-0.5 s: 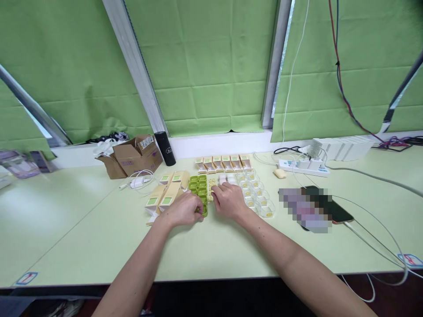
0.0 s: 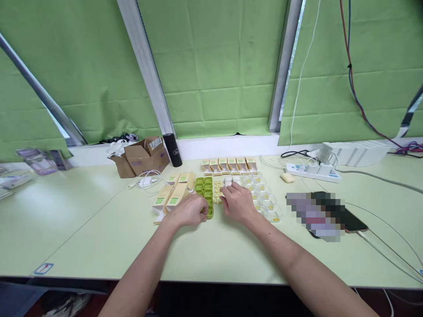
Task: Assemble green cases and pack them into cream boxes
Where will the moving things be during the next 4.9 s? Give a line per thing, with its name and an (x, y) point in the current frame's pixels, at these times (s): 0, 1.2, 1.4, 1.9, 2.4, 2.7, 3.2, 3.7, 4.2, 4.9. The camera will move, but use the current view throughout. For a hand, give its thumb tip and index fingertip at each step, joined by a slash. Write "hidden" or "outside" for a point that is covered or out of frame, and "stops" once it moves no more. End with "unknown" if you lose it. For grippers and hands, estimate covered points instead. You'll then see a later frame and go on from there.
green square case shell: (208, 214) (220, 183) (222, 184) (226, 184) (226, 183) (226, 182) (228, 180) (227, 186) (214, 179) (214, 180)
left hand: (203, 217)/(202, 219) (219, 189)/(217, 177) (221, 190)/(218, 178) (222, 192)/(220, 178) (222, 188)/(220, 178) (222, 185)/(221, 180) (220, 185)/(221, 181) (223, 193)/(223, 175) (218, 186)/(212, 173) (219, 188)/(211, 174)
right hand: (223, 197)/(223, 197) (230, 191)/(225, 176) (231, 193)/(227, 178) (232, 191)/(231, 178) (231, 190)/(229, 176) (231, 190)/(230, 176) (230, 186)/(231, 177) (229, 187)/(228, 183) (236, 192)/(234, 192) (231, 205)/(230, 200)

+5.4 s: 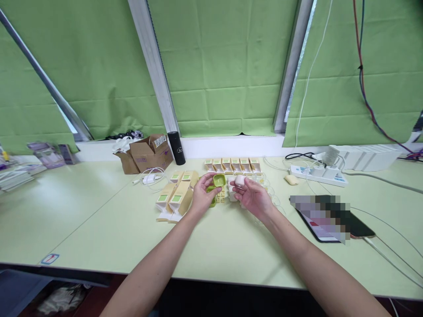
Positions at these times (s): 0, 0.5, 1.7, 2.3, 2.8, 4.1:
green square case shell: (219, 180) (221, 183) (225, 189) stops
white rounded case insert: (239, 181) (240, 185) (233, 188) stops
left hand: (223, 188)/(217, 175) (223, 191)/(220, 177) (228, 196)/(227, 182) (233, 199)/(229, 185) (230, 194)/(230, 180) (229, 188)/(231, 180)
right hand: (243, 178)/(239, 180) (236, 189)/(238, 181) (231, 189)/(231, 187) (230, 189)/(231, 190) (229, 188)/(228, 184) (232, 193)/(226, 184)

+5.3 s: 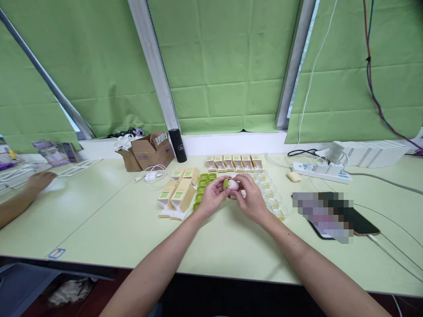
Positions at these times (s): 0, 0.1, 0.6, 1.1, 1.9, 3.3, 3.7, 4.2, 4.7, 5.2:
green square case shell: (226, 184) (226, 183) (208, 171) (212, 172) (220, 176) (225, 188) (226, 189) (225, 189) (230, 186) (231, 186)
white rounded case insert: (233, 185) (234, 184) (230, 204) (231, 206) (232, 211) stops
small yellow case fitting: hidden hidden hidden hidden (235, 182) (228, 186) stops
left hand: (233, 190)/(231, 178) (232, 188)/(230, 178) (209, 173)/(206, 166) (214, 174)/(209, 168) (222, 181)/(216, 169) (221, 184)/(234, 188) (222, 186)/(234, 191) (222, 185)/(232, 188) (223, 179)/(227, 178) (229, 184)/(227, 186)
right hand: (234, 189)/(232, 181) (233, 188)/(233, 182) (232, 204)/(231, 203) (220, 212)/(224, 206) (234, 184)/(237, 181) (232, 188)/(227, 189) (232, 189)/(228, 191) (234, 192)/(226, 189) (232, 192)/(228, 178) (236, 191)/(229, 180)

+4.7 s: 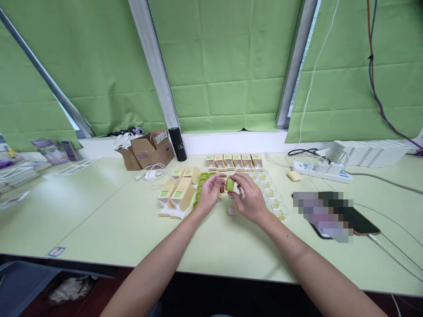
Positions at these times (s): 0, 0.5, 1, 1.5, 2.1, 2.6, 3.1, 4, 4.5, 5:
left hand: (223, 178)/(227, 178) (229, 184)/(226, 186) (229, 183)/(226, 186) (229, 183)/(226, 186) (228, 182)/(224, 186) (226, 181)/(223, 184) (230, 190)/(227, 173) (229, 189)/(228, 176) stops

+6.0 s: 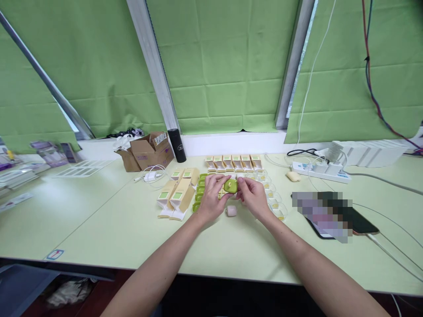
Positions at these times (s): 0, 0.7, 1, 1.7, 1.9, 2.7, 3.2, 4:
green square case shell: (230, 186) (216, 174) (214, 173) (217, 177) (218, 178) (222, 181) (226, 184) (228, 186)
white rounded case insert: (231, 211) (230, 210) (230, 209) (238, 178) (239, 179) (236, 181) (234, 183) (234, 185)
left hand: (232, 192)/(232, 176) (214, 178)/(215, 176) (211, 176)/(213, 170) (217, 182)/(214, 171) (219, 184)/(214, 172) (226, 189)/(218, 175) (230, 192)/(224, 178) (232, 194)/(226, 181)
right hand: (238, 177)/(235, 188) (229, 215)/(231, 207) (234, 212)/(232, 207) (242, 179)/(239, 179) (241, 182)/(240, 177) (237, 182)/(235, 177) (232, 185)/(233, 182) (232, 183)/(233, 186)

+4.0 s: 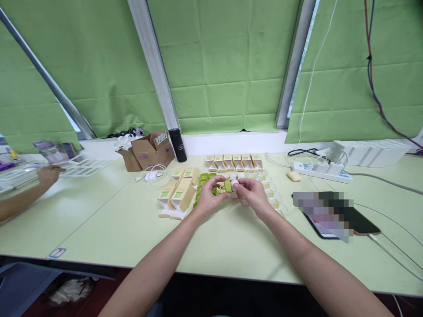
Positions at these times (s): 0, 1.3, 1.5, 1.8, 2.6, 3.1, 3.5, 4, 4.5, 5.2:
small yellow case fitting: hidden hidden hidden hidden hidden hidden hidden hidden (233, 184) (227, 179)
left hand: (233, 194)/(226, 180) (225, 181)/(232, 186) (227, 184)/(230, 176) (230, 188)/(234, 177) (230, 185)/(230, 179) (235, 190)/(232, 179) (232, 188)/(230, 177) (231, 185)/(230, 175) (229, 190)/(231, 175) (232, 186)/(228, 176)
right hand: (232, 183)/(233, 186) (228, 192)/(225, 181) (231, 191)/(228, 181) (233, 191)/(228, 182) (232, 191)/(227, 180) (234, 191)/(226, 179) (233, 192)/(230, 175) (233, 189)/(232, 176) (238, 176)/(235, 183) (240, 175)/(235, 186)

